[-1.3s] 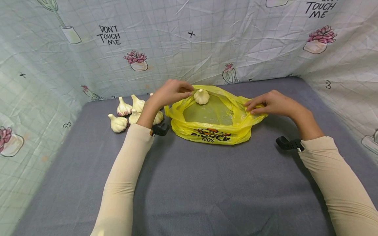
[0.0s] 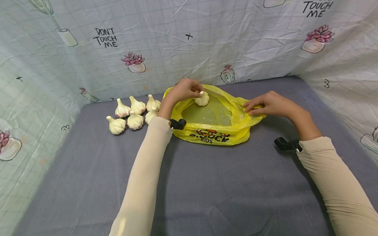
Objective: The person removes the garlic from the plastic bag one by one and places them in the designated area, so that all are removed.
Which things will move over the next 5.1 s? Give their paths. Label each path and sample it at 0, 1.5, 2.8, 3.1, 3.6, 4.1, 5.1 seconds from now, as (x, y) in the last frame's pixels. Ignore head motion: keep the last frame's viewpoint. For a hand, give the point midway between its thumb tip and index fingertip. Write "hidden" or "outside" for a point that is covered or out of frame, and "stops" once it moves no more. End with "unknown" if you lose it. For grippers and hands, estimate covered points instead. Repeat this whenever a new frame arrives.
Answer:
white garlic bulb: (202, 99) (190, 104) (171, 111) (166, 113) (155, 119) (134, 130) (117, 138)
left hand: (202, 93) (193, 96) (173, 103) (167, 106) (156, 112) (134, 123) (117, 131)

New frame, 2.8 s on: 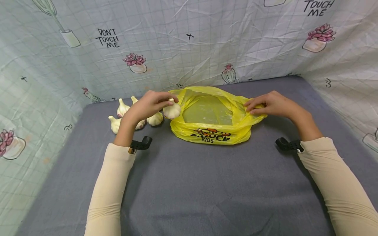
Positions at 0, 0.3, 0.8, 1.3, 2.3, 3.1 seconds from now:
white garlic bulb: (172, 110) (167, 113) (156, 118) (136, 129) (119, 137) (113, 139)
left hand: (174, 103) (169, 105) (157, 112) (136, 123) (118, 130) (111, 132)

